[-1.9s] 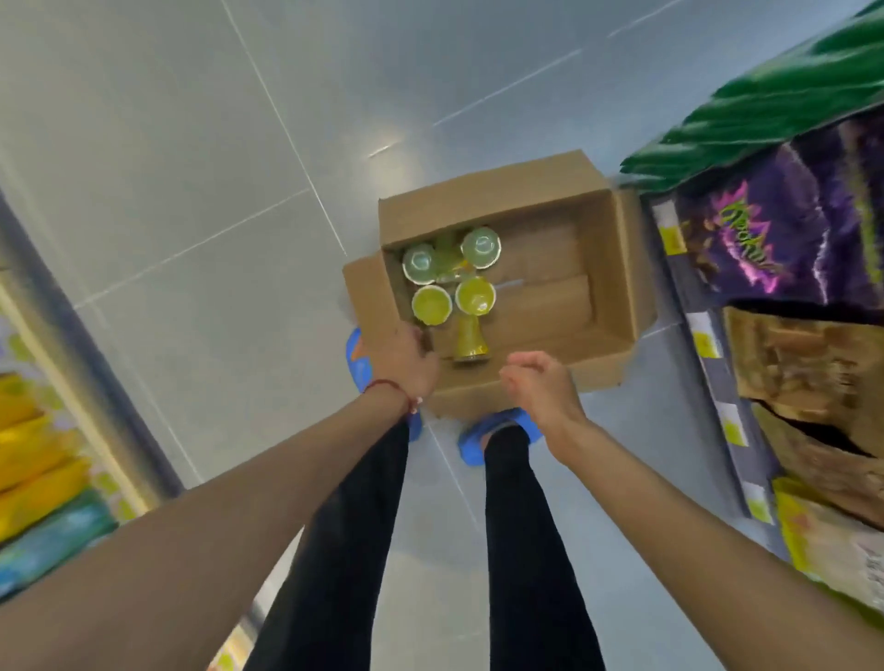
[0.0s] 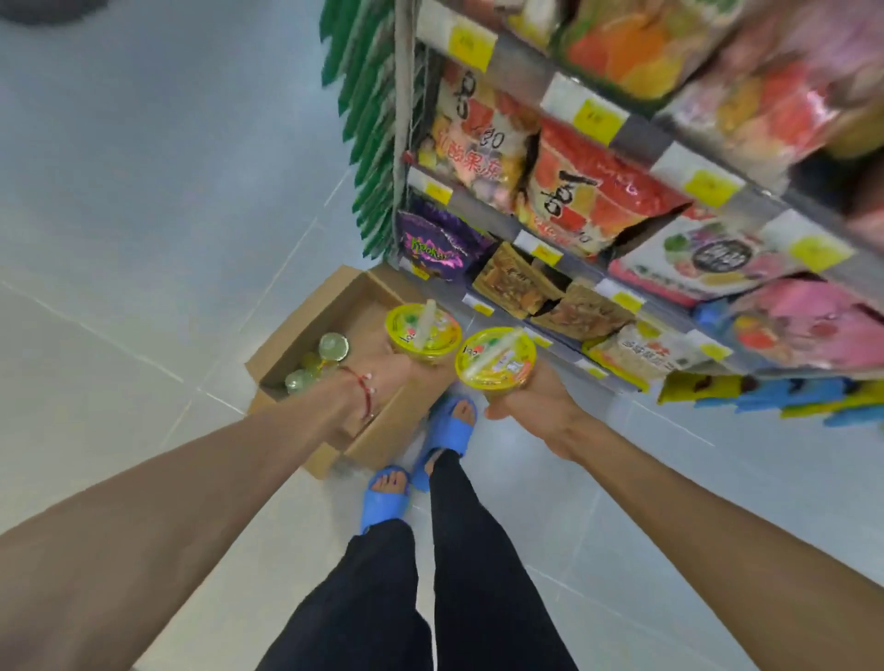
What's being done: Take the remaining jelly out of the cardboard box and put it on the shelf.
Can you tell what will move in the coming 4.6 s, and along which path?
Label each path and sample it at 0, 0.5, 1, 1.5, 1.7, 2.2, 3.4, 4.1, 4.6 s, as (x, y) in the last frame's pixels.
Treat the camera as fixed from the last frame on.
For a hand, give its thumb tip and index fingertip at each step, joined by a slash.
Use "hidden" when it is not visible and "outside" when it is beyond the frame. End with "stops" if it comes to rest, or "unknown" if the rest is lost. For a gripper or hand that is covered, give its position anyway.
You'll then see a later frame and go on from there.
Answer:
yellow jelly cup: (496, 361) (769, 390) hidden hidden hidden hidden hidden hidden hidden
right hand: (496, 421)/(487, 388) (694, 455)/(764, 372) unknown

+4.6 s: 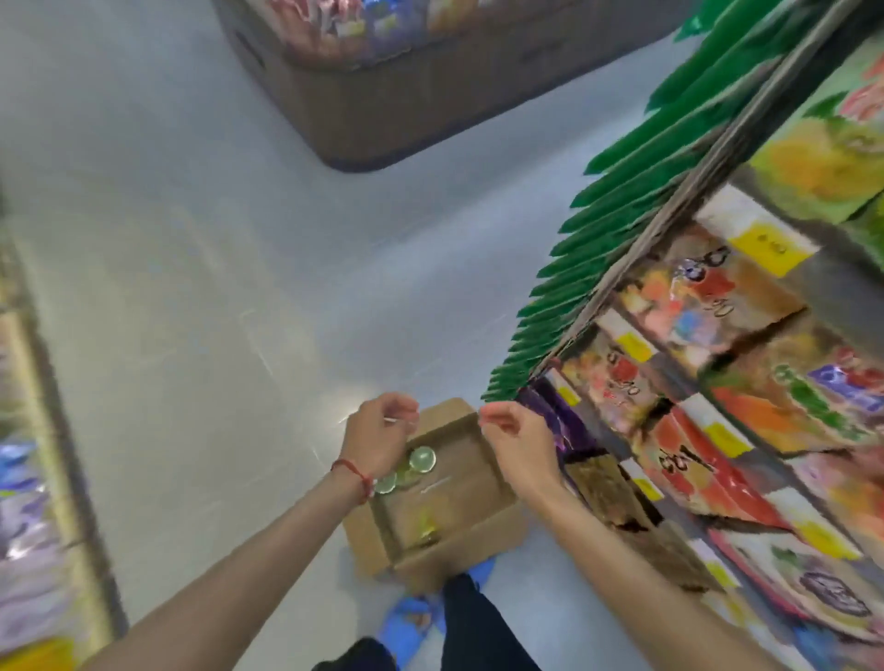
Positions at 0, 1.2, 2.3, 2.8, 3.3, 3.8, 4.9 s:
pale green jelly cup: (385, 481) (380, 473) (392, 490) (402, 533) (451, 623) outside hidden
pale green jelly cup: (423, 459) (415, 459) (440, 490) (444, 575) outside outside hidden
left hand: (404, 429)/(420, 414) (387, 480)/(370, 479) (394, 491)/(381, 500) (388, 565)/(385, 553) (441, 661)/(457, 628) outside unknown
right hand: (484, 426)/(478, 416) (407, 457)/(429, 452) (435, 492)/(439, 499) (441, 616)/(432, 596) outside outside unknown

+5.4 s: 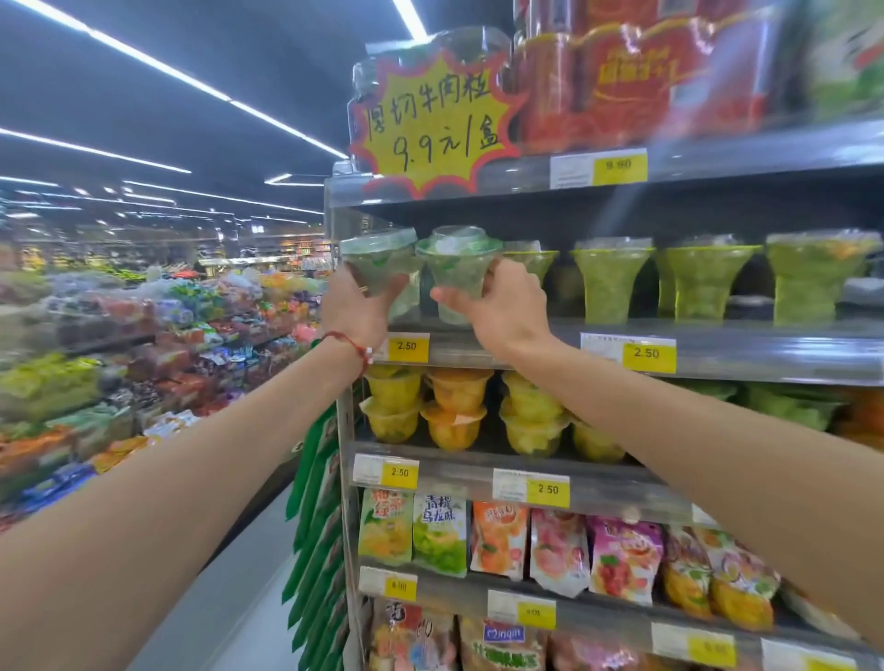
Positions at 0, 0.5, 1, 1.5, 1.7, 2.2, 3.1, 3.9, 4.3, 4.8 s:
pale green jelly cup: (459, 268) (444, 268) (446, 274) (444, 274) (444, 283) stops
left hand: (408, 269)/(374, 267) (393, 278)/(363, 277) (384, 286)/(340, 269) (398, 298)/(350, 281) (410, 340)/(378, 303) (396, 575)/(409, 544) outside outside outside outside
right hand: (427, 283)/(451, 279) (421, 274)/(459, 283) (426, 286)/(463, 288) (448, 294)/(471, 292) (453, 335)/(448, 315) (435, 601)/(405, 593) outside outside outside outside

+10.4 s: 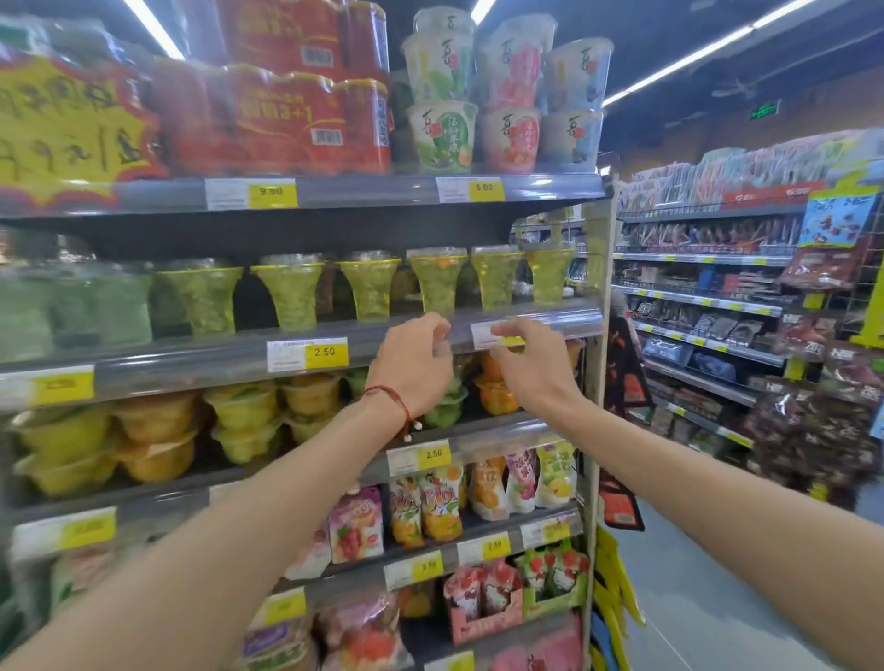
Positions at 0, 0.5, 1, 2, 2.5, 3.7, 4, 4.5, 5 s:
left hand: (442, 343)/(449, 327) (350, 386)/(362, 366) (425, 307)/(397, 285) (451, 295)/(423, 291) (448, 297)/(421, 291) (292, 303)/(245, 288) (291, 300)/(267, 312) (311, 299)/(273, 313) (302, 304)/(274, 314)
right hand: (497, 347)/(492, 332) (428, 372)/(419, 351) (483, 298)/(506, 286) (524, 281)/(545, 266) (544, 285)/(566, 287) (378, 296)/(392, 294) (368, 292)/(385, 312) (356, 295)/(381, 309) (354, 295)/(380, 314)

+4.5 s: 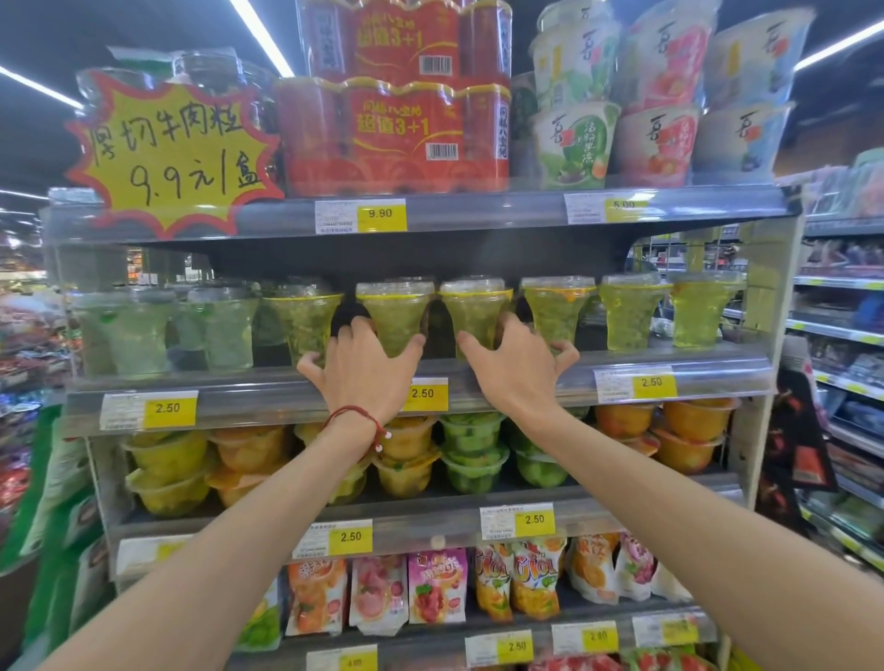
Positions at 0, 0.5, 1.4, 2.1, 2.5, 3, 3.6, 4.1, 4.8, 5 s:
left hand: (418, 327)/(377, 340) (408, 332)/(378, 341) (415, 327)/(375, 336) (413, 344)/(360, 321) (495, 350)/(476, 311) (526, 330)/(525, 296) (533, 340)/(539, 309) (523, 345)/(529, 316) stops
right hand: (466, 324)/(492, 340) (465, 325)/(489, 345) (461, 332)/(489, 350) (489, 334)/(500, 330) (608, 329)/(636, 313) (609, 323)/(645, 331) (616, 321)/(647, 331) (628, 324)/(647, 326) (613, 318)/(642, 318) (610, 319)/(647, 323)

